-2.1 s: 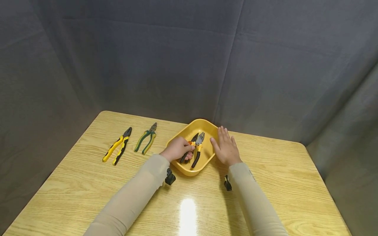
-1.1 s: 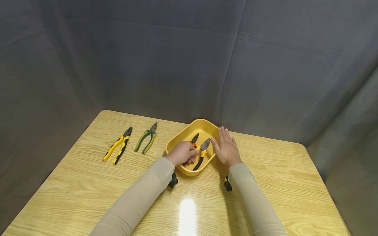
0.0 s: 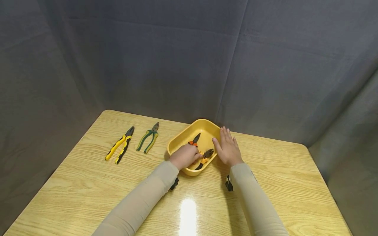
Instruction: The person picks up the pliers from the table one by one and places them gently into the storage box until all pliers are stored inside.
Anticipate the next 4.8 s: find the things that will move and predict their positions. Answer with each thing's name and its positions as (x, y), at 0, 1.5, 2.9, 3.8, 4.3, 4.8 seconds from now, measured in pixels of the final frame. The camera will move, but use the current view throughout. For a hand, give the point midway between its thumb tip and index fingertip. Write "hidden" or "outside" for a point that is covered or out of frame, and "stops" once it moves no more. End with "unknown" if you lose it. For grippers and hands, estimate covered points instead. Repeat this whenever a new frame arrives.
left hand: (199, 157) (200, 155) (199, 150) (200, 143) (199, 140) (189, 137)

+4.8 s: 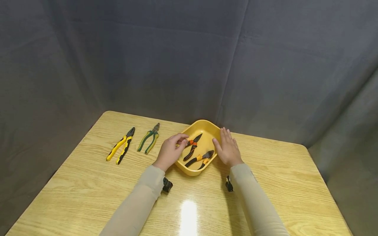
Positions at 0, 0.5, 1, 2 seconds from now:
left hand: (190, 137) (177, 133) (168, 132) (153, 132)

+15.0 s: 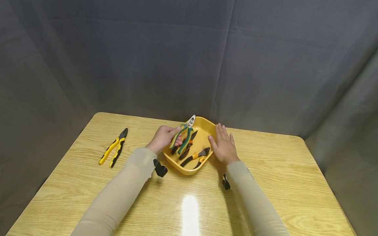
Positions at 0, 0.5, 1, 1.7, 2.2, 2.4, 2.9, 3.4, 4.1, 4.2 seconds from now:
green-handled pliers: (185, 132) (190, 135) (194, 138) (196, 142) (196, 143) stops
left hand: (183, 132) (188, 134) (192, 137) (194, 139) (194, 141) stops

